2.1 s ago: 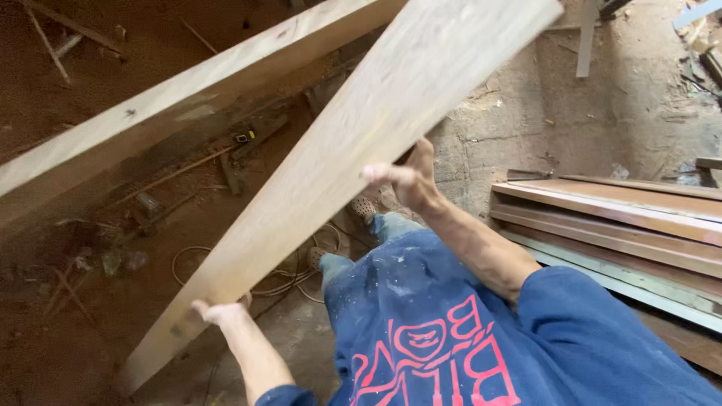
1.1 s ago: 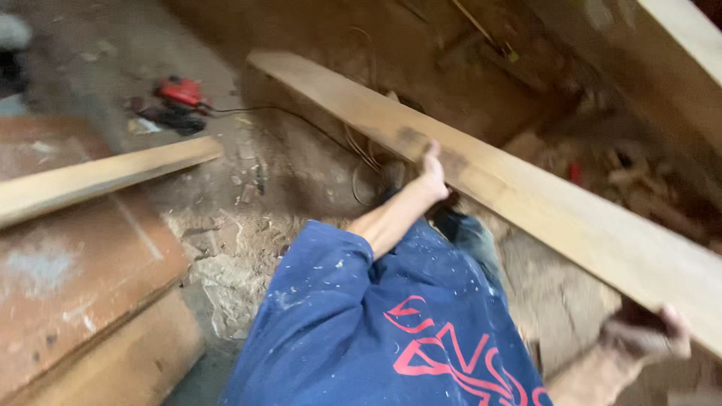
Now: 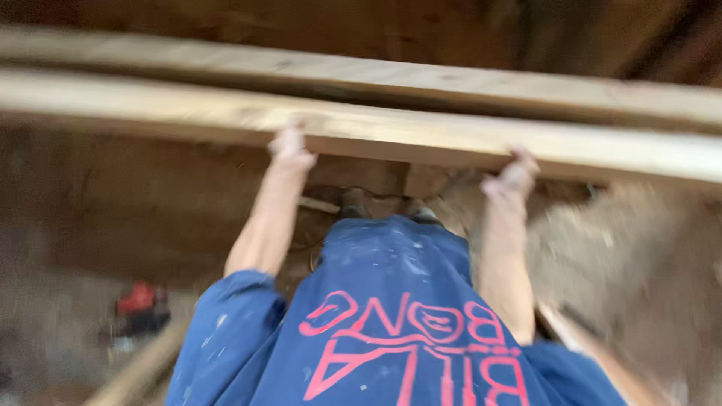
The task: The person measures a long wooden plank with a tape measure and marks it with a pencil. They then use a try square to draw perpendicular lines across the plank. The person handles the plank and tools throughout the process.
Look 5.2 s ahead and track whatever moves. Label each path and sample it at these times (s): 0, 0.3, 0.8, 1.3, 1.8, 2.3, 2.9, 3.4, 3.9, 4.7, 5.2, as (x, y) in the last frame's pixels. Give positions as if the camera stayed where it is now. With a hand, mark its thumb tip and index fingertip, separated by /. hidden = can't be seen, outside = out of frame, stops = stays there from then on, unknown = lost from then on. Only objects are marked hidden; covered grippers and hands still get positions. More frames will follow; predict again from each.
long pale wooden plank: (389, 133) (384, 127) (385, 121) (390, 108) (356, 105) (287, 97) (267, 94) (361, 96) (424, 90) (440, 91) (440, 91)
left hand: (301, 121)/(292, 134) (294, 109)/(291, 113) (299, 93)/(293, 97) (322, 102)/(287, 104) (341, 118)/(356, 58) (338, 114)/(350, 60) (304, 116)/(313, 48) (443, 116)/(467, 52) (563, 128)/(596, 59) (588, 127)/(629, 62) (543, 247)/(537, 232)
right hand: (515, 150)/(512, 141) (494, 136)/(491, 139) (501, 112)/(484, 133) (491, 108)/(477, 138) (446, 116)/(466, 103) (437, 129)/(424, 65) (367, 116)/(358, 48) (549, 101)/(582, 85) outside (655, 222)/(621, 221) (564, 242)/(556, 243)

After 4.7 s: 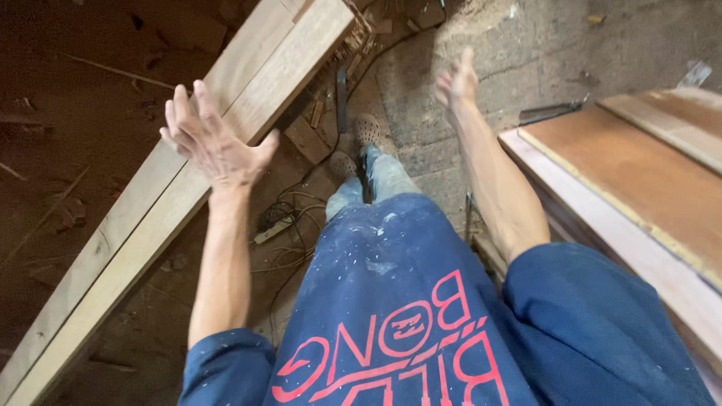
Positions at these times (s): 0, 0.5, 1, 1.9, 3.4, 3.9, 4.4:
try square with red handle: (341, 96) (341, 96) (341, 96) (342, 81) (328, 86) (405, 104) (345, 197)
dark pencil: hidden hidden hidden (345, 83) (341, 73) (348, 102) (365, 173)
left hand: (273, 129)/(199, 83) (392, 185)/(382, 169) (405, 125)/(396, 121) (345, 142)/(337, 142) (328, 111)/(327, 112) (390, 137)/(386, 141) (314, 225)/(300, 215)
right hand: (471, 47)/(455, 57) (429, 123)/(425, 128) (415, 113)/(413, 118) (334, 116)/(333, 115) (337, 85)/(335, 80) (397, 113)/(413, 94) (373, 193)/(377, 181)

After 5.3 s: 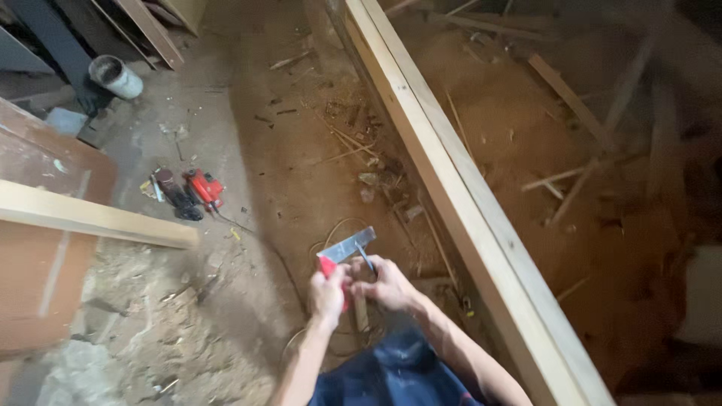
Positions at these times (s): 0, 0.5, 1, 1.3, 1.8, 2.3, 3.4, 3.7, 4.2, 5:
try square with red handle: (342, 249) (257, 103) (258, 3) outside outside (358, 6) (351, 9) (348, 13) (343, 9) (362, 15)
dark pencil: (367, 259) (363, 90) outside outside outside outside outside (350, 3) outside (364, 1)
left hand: (338, 259)/(343, 264) (262, 121)/(263, 126) (249, 23)/(250, 30) outside outside (366, 1)/(358, 11) unknown
right hand: (351, 284)/(351, 267) (352, 115)/(355, 116) (326, 19)/(327, 25) outside outside outside/(373, 6) outside/(360, 14) (364, 3)/(357, 19) (360, 1)/(353, 15) (384, 6)/(373, 16)

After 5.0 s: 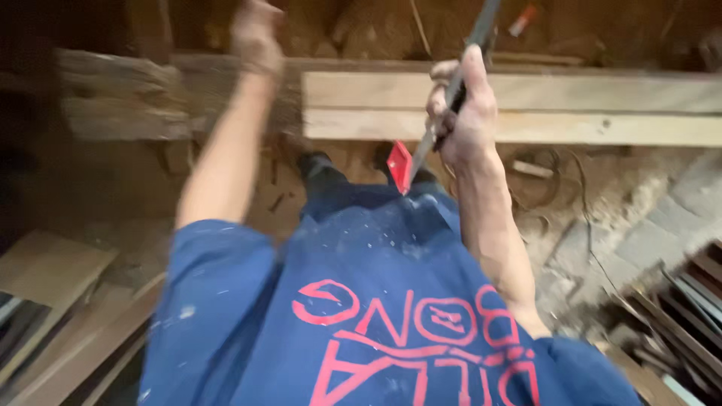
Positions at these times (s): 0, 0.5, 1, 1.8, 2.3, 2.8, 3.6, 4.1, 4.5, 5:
try square with red handle: (442, 113) (458, 85) (416, 109) (393, 100) (398, 83) (340, 79) (340, 65) (444, 72) (398, 77) (376, 69)
dark pencil: (453, 107) (480, 61) (452, 72) (406, 90) (411, 56) (369, 51) (362, 40) (451, 7) (411, 36) (395, 39)
left hand: outside/(273, 8) outside outside (255, 5)/(281, 11) (257, 26)/(258, 31) (346, 132)/(347, 131) (365, 105)/(354, 106) (258, 21)/(283, 24) outside (274, 1)/(306, 21)
right hand: (479, 52)/(437, 76) (488, 39)/(440, 68) (452, 27)/(407, 55) (433, 21)/(398, 55) outside/(402, 45) (340, 15)/(352, 43) (360, 47)/(368, 63) (441, 35)/(440, 61) (388, 34)/(389, 66) (365, 30)/(374, 60)

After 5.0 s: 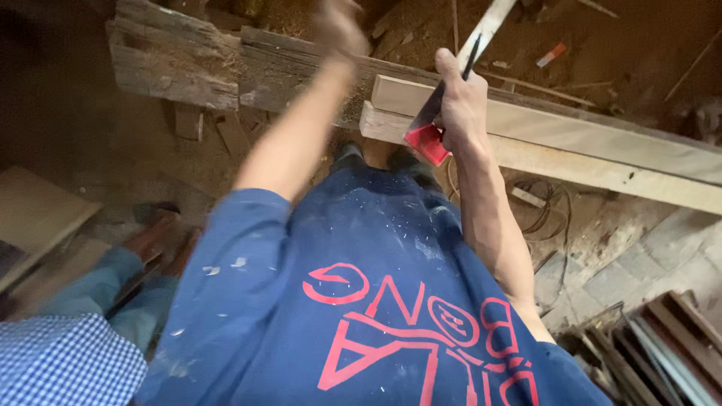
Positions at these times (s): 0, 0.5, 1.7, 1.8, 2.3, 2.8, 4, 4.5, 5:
try square with red handle: (442, 88) (415, 77) (395, 66) (395, 65) (399, 66) (400, 70) (402, 79) (705, 119) outside
dark pencil: (468, 65) (439, 58) (445, 54) (438, 56) (444, 67) (435, 35) (436, 52) (672, 178) (718, 335)
left hand: (351, 1)/(373, 25) (323, 92)/(340, 107) (401, 115)/(401, 118) (402, 115)/(402, 118) (406, 116)/(408, 122) (406, 117)/(406, 122) (406, 125)/(401, 130) (654, 218)/(675, 182) (690, 300)/(717, 301)
right hand: (443, 51)/(441, 79) (418, 41)/(420, 72) (447, 39)/(434, 47) (437, 45)/(428, 49) (426, 56)/(409, 39) (417, 53)/(411, 47) (415, 78)/(413, 84) (663, 181)/(615, 175) (701, 304)/(690, 331)

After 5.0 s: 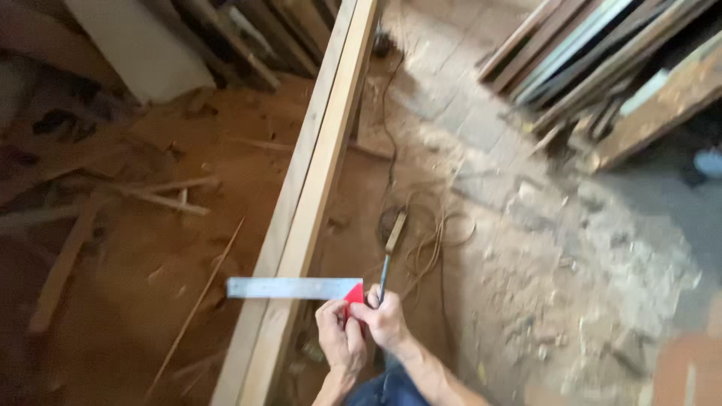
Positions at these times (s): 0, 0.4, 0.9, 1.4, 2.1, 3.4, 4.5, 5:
try square with red handle: (310, 289) (392, 154) (401, 57) outside outside stops
dark pencil: (384, 280) (454, 183) (450, 77) outside outside outside outside outside
left hand: (348, 322)/(345, 307) (421, 205)/(418, 194) (424, 80)/(422, 73) outside outside outside stops
right hand: (354, 307)/(378, 311) (426, 191)/(444, 197) (428, 84)/(440, 86) outside outside outside outside outside

